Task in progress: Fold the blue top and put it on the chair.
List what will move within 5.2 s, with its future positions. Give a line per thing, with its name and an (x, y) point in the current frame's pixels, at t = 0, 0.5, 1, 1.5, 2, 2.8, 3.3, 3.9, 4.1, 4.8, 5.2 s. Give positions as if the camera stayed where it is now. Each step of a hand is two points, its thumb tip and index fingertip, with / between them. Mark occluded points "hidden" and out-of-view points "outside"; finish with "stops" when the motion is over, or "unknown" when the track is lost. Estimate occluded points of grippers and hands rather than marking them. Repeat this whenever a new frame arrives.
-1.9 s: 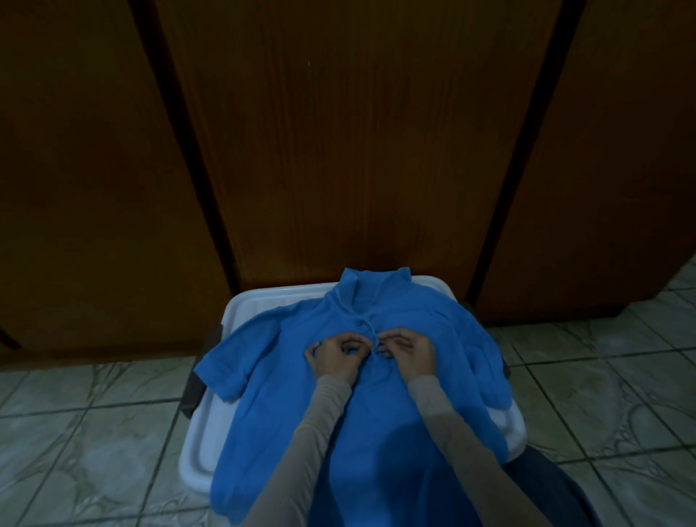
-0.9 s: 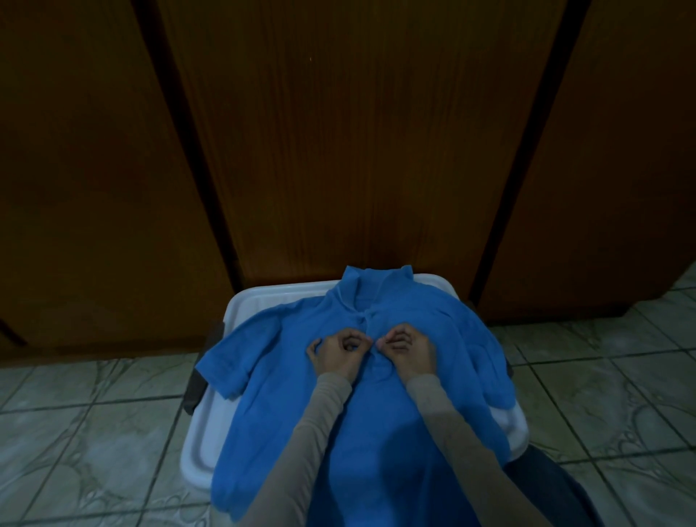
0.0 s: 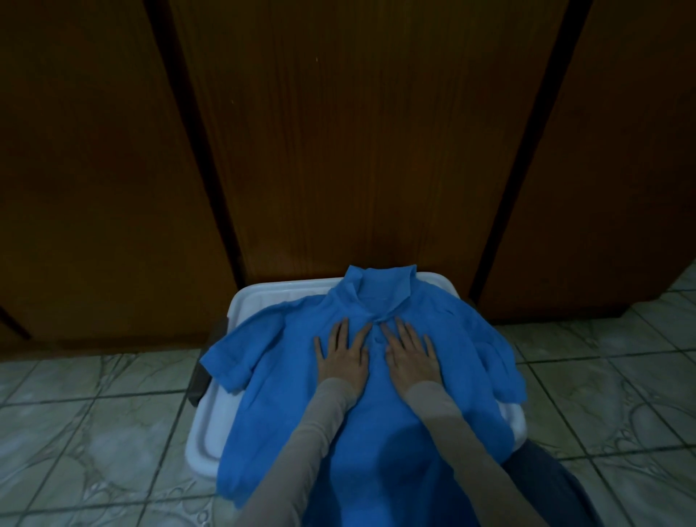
left hand: (363, 342)/(363, 317) (364, 360)/(366, 333) (364, 332)/(367, 327) (372, 331)/(371, 332) (372, 328)/(369, 332) (373, 325)/(372, 330) (375, 327)/(375, 334) (370, 325)/(368, 332) (367, 325)/(366, 334) (362, 335)/(364, 307) (354, 328)/(349, 302)
right hand: (389, 342)/(387, 314) (383, 336)/(389, 338) (386, 331)/(393, 336) (385, 332)/(391, 333) (381, 334)/(387, 333) (378, 334)/(380, 336) (375, 340)/(379, 339) (375, 337)/(377, 338) (375, 332)/(378, 335) (383, 332)/(384, 307) (383, 327)/(402, 301)

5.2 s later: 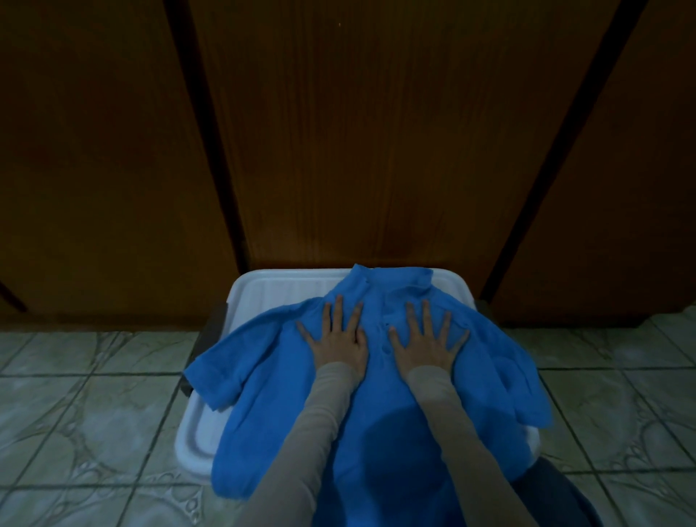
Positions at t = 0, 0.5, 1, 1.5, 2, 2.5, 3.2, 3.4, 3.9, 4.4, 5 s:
blue polo shirt: (381, 405) (380, 403) (379, 404) (371, 416) (369, 420) (368, 414) (370, 420) (370, 417) stops
left hand: (359, 323)/(356, 296) (351, 315)/(356, 276) (374, 287)/(356, 295) (344, 319)/(336, 312) (335, 295)/(340, 310) (323, 318)/(322, 298) (326, 325)/(325, 323) (323, 322)/(329, 321) (339, 308)/(340, 310) (339, 287)/(345, 302) (357, 331)/(348, 319)
right hand: (391, 324)/(413, 298) (409, 291)/(432, 266) (416, 306)/(425, 314) (420, 327)/(426, 324) (422, 315)/(418, 318) (427, 329)/(439, 282) (446, 324)/(442, 317) (449, 325)/(439, 319) (443, 326)/(439, 320) (425, 296)/(430, 303) (432, 293)/(427, 299)

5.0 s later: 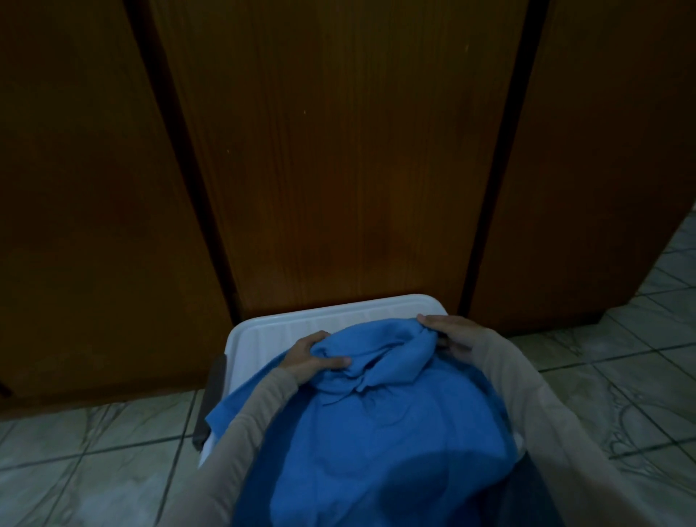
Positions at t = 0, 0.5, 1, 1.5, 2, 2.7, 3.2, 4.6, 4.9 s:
left hand: (352, 361)/(343, 351) (334, 340)/(318, 336) (318, 340)/(319, 336) (339, 346)/(332, 346) (329, 309)/(317, 314) (322, 328)/(313, 323) (349, 358)/(335, 331) (262, 400)/(269, 378) (219, 380)/(239, 375)
right hand: (412, 316)/(409, 323) (412, 309)/(410, 319) (411, 311)/(421, 326) (411, 341)/(419, 331) (431, 312)/(434, 308) (416, 318)/(431, 303) (376, 353)/(391, 324) (309, 403)/(298, 397) (253, 453)/(266, 437)

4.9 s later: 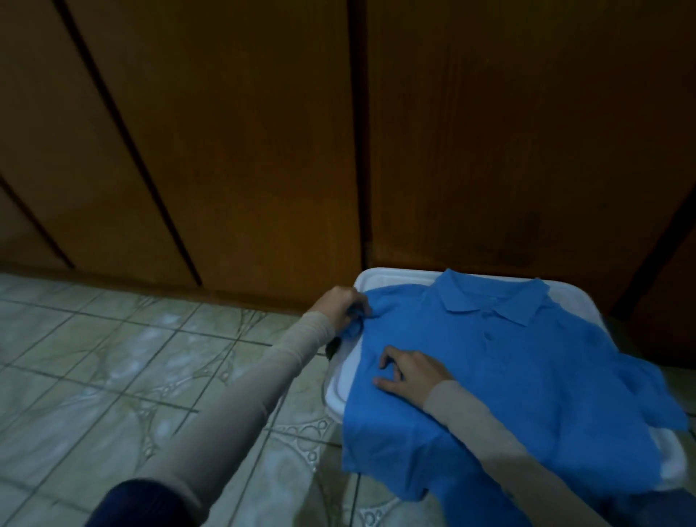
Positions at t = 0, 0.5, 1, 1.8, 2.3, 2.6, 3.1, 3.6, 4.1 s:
blue polo shirt: (495, 393) (488, 395) (492, 392) (498, 201) (548, 181) (581, 241) (509, 337) (489, 360) (497, 359)
left hand: (349, 310)/(365, 311) (351, 341)/(375, 335) (397, 302)/(390, 309) (455, 13)/(449, 30) unknown
right hand: (371, 375)/(382, 366) (355, 377)/(373, 376) (421, 312)/(421, 321) (667, 102)/(662, 93) outside outside (634, 245)/(640, 229) (505, 350)/(518, 311) (469, 356)/(463, 338)

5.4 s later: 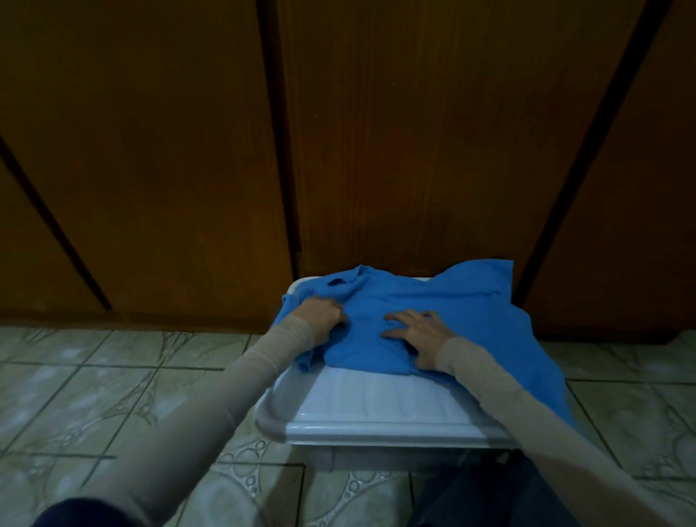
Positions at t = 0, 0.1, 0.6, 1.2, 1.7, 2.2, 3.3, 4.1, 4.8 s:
blue polo shirt: (426, 326) (427, 326) (428, 322) (414, 351) (405, 369) (402, 372) (406, 380) (410, 380) (403, 378)
left hand: (331, 322)/(347, 317) (334, 355)/(351, 323) (332, 334)/(334, 335) (321, 351)/(339, 357) (359, 372)/(355, 366) (356, 343)/(340, 338) (353, 320)/(346, 306) (334, 281)/(332, 276) (328, 278)/(320, 263)
right hand: (410, 353)/(378, 329) (408, 350)/(379, 330) (408, 322)/(400, 317) (415, 368)/(398, 366) (427, 390)/(421, 394) (441, 350)/(442, 344) (467, 347)/(481, 324) (440, 332)/(437, 309) (428, 315)/(421, 288)

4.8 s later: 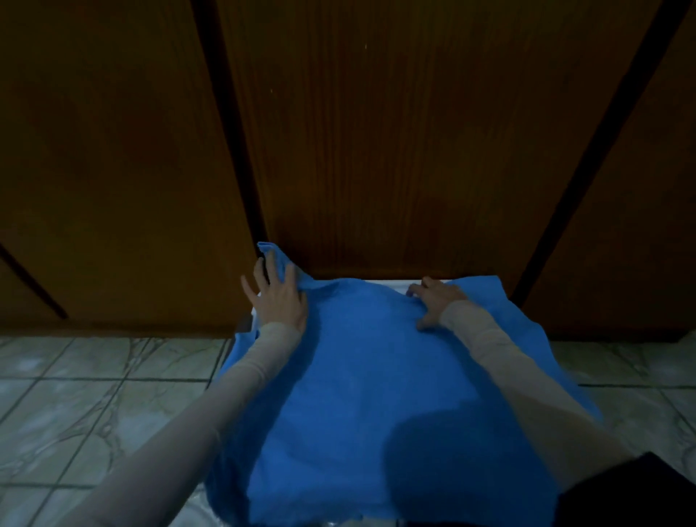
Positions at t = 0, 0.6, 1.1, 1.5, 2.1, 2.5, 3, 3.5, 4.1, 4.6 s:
blue polo shirt: (386, 400) (394, 422) (388, 424) (381, 421) (385, 422) (384, 421) (382, 419) (406, 423) (408, 426) (408, 429)
left hand: (299, 286)/(291, 269) (331, 337)/(319, 334) (335, 346)/(324, 326) (337, 355)/(324, 323) (390, 401)/(375, 334) (354, 385)/(387, 347) (360, 390)/(362, 335) (265, 331)/(263, 311) (243, 343)/(272, 312) (251, 341)/(276, 318)
right hand: (415, 326)/(407, 293) (473, 304)/(457, 306) (480, 360)/(466, 364) (516, 352)/(504, 330) (531, 368)/(519, 362) (488, 396)/(475, 369) (460, 361)/(485, 335) (318, 377)/(318, 344) (273, 400)/(276, 352) (272, 431)/(282, 433)

